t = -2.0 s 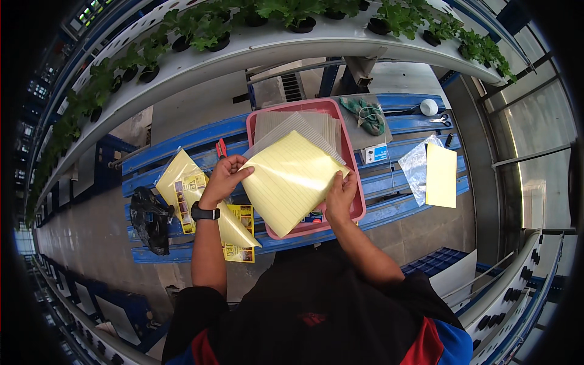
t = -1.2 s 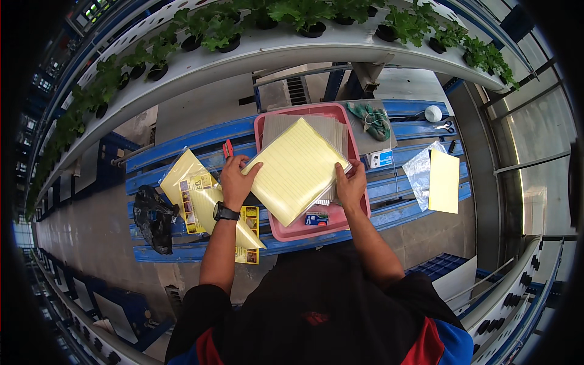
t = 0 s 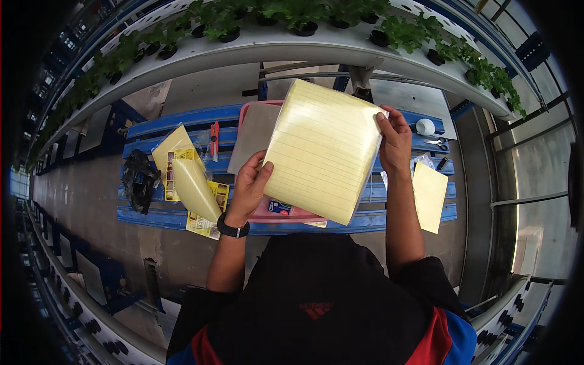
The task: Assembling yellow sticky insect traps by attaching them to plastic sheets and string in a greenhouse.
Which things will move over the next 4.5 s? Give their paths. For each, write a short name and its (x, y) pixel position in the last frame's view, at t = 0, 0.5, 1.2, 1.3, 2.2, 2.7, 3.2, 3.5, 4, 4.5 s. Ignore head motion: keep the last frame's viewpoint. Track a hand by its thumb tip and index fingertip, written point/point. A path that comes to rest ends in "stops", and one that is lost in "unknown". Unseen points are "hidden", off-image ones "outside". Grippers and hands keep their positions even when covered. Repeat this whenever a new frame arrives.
yellow gridded sticky trap sheet: (323, 151) (367, 154) (393, 157) (394, 157) (391, 161) (386, 161) (359, 145) (365, 138) (365, 136) (370, 135)
clear corrugated plastic sheet: (323, 151) (366, 154) (392, 157) (393, 156) (389, 160) (385, 161) (359, 145) (365, 138) (365, 136) (369, 135)
left hand: (271, 163)/(274, 151) (324, 176)/(322, 161) (345, 188)/(340, 177) (345, 187)/(340, 176) (344, 185)/(341, 175) (337, 183)/(334, 172) (323, 176)/(319, 166) (327, 166)/(323, 157) (324, 162)/(324, 154) (329, 165)/(332, 156)
right hand: (379, 114)/(381, 107) (414, 114)/(410, 107) (440, 127)/(442, 117) (441, 127)/(444, 116) (394, 125)/(401, 107) (385, 115)/(390, 99) (432, 133)/(434, 123) (397, 190)/(392, 188) (399, 184)/(394, 185) (401, 182)/(396, 182)

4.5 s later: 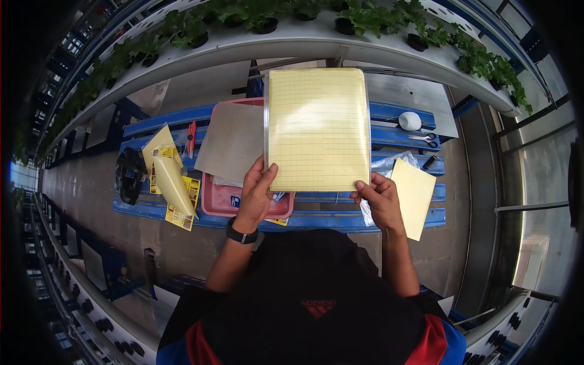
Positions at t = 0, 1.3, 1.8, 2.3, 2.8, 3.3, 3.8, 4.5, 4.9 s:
yellow gridded sticky trap sheet: (318, 130) (276, 118) (203, 143) (173, 162) (181, 150) (183, 144) (181, 145) (189, 132) (208, 115)
clear corrugated plastic sheet: (318, 130) (276, 118) (203, 143) (173, 162) (181, 150) (183, 144) (181, 145) (189, 132) (208, 115)
metal paper clip: hidden hidden hidden hidden hidden hidden hidden (246, 193) (230, 184)
left hand: (270, 162)/(279, 153) (250, 183)/(258, 175) (198, 202)/(202, 195) (174, 219)/(178, 211) (183, 210)/(188, 200) (185, 203)/(190, 195) (183, 202)/(188, 194) (194, 192)/(199, 182) (214, 173)/(223, 163)
right hand: (357, 182)/(354, 182) (329, 164)/(326, 163) (281, 151)/(274, 156) (267, 206)/(268, 206) (269, 202)/(271, 198) (270, 206)/(271, 204) (262, 224)/(262, 212) (254, 195)/(254, 196) (234, 188)/(237, 192)

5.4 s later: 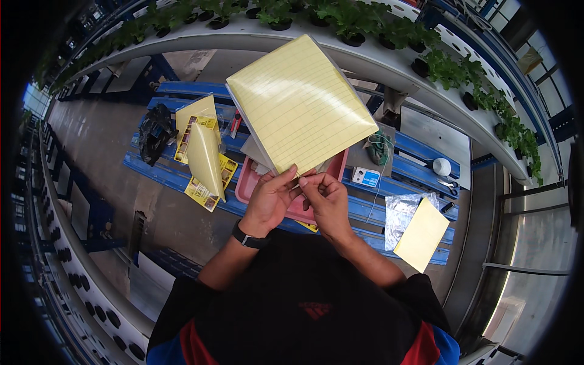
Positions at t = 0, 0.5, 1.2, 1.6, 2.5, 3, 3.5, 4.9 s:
yellow gridded sticky trap sheet: (299, 104) (295, 105) (310, 100) (317, 107) (331, 112) (327, 115) (320, 121) (304, 110)
clear corrugated plastic sheet: (299, 104) (295, 105) (310, 100) (317, 107) (331, 112) (327, 115) (320, 121) (304, 110)
metal paper clip: (297, 183) (297, 184) (304, 183) (306, 179) (310, 179) (307, 182) (296, 178) (268, 169)
left hand: (290, 168)/(302, 159) (292, 174)/(300, 161) (301, 174)/(310, 170) (301, 175)/(310, 170) (312, 182)/(322, 176) (305, 186)/(315, 181) (296, 185)/(305, 175) (242, 172)/(272, 156)
right hand: (302, 181)/(302, 185) (303, 181)/(303, 187) (311, 182)/(309, 185) (311, 187)/(309, 184) (317, 188)/(328, 182) (313, 191)/(323, 183) (384, 174)/(367, 178) (360, 166)/(348, 169)

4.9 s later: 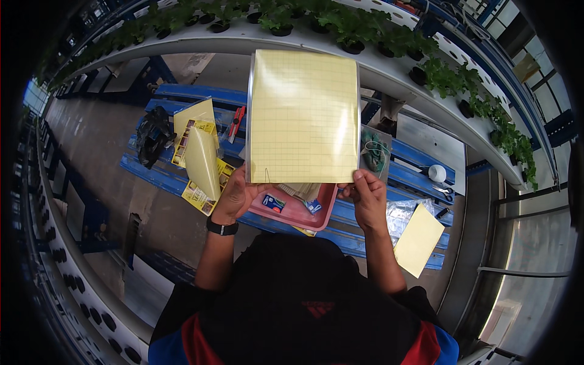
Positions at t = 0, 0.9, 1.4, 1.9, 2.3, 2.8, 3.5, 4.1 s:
yellow gridded sticky trap sheet: (304, 117) (265, 118) (272, 116) (235, 132) (223, 135) (223, 128) (218, 129) (243, 110)
clear corrugated plastic sheet: (304, 117) (265, 118) (272, 116) (235, 132) (223, 135) (223, 128) (218, 129) (243, 110)
metal paper clip: (267, 174) (229, 172) hidden hidden hidden hidden hidden (214, 184)
left hand: (241, 177)/(271, 162) (283, 175)/(288, 169) (281, 170)/(287, 166) (252, 175)/(258, 173) (244, 177)/(249, 175) (252, 178)/(253, 172) (247, 177)/(249, 172) (281, 174)/(283, 169)
right hand: (357, 172)/(345, 175) (314, 164)/(301, 164) (338, 172)/(328, 171) (309, 216)/(309, 212) (312, 200)/(315, 195) (319, 198)/(320, 194) (329, 204)/(332, 201) (304, 185)/(301, 188)

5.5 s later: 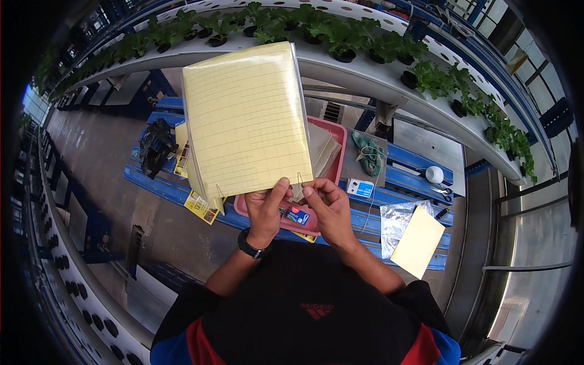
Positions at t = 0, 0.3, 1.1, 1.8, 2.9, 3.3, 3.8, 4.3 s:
yellow gridded sticky trap sheet: (246, 119) (254, 121) (264, 126) (351, 181) (301, 178) (304, 177) (257, 145) (257, 145)
clear corrugated plastic sheet: (246, 119) (254, 121) (264, 126) (351, 181) (301, 178) (304, 177) (256, 146) hidden
curled yellow sticky trap sheet: (198, 178) (198, 178) (198, 178) (198, 178) (205, 175) (208, 172) (201, 134) (238, 155)
metal paper clip: (219, 191) (222, 189) (225, 188) (295, 207) hidden hidden hidden hidden
metal paper clip: (300, 180) (303, 181) (303, 188) (343, 239) (329, 222) hidden hidden hidden
yellow printed trap label: (203, 205) (203, 205) (203, 205) (203, 205) (203, 205) (217, 195) (213, 209) (213, 209)
left hand: (284, 181)/(286, 180) (286, 183)/(291, 183) (290, 192)/(293, 190) (328, 236)/(330, 234) (198, 200)/(202, 206) (197, 191)/(198, 189) (230, 150)/(220, 130) (253, 159)/(244, 140)
right hand: (306, 188)/(303, 187) (309, 194)/(326, 168) (316, 196)/(329, 178) (409, 185)/(399, 182) (346, 148)/(340, 151) (342, 147)/(337, 149) (244, 169)/(248, 149) (252, 127)/(257, 130)

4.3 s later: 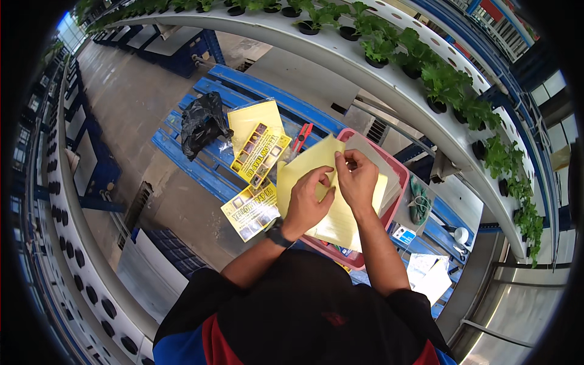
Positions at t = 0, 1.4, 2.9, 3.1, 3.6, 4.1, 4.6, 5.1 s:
yellow gridded sticky trap sheet: (351, 224) (351, 224) (340, 198) (348, 196) (360, 165) (343, 205) (321, 215) (312, 223)
clear corrugated plastic sheet: hidden hidden (356, 205) (369, 206) (386, 179) (354, 209) (331, 219) (318, 226)
curled yellow sticky trap sheet: (315, 178) (394, 199) (443, 260) (446, 258) (454, 240) (439, 220) (452, 211) (460, 198)
left hand: (329, 188)/(328, 166) (396, 249)/(403, 224) (325, 242)/(337, 231) (334, 236)/(343, 229) (323, 155)/(321, 153) (313, 195)/(312, 195) (288, 218)/(291, 216) (275, 229)/(278, 225)
right hand: (340, 155)/(342, 158) (431, 202)/(431, 206) (471, 265)/(466, 268) (473, 263)/(467, 266) (479, 249)/(477, 250) (452, 234)/(457, 230) (460, 228)/(463, 230) (472, 211)/(477, 214)

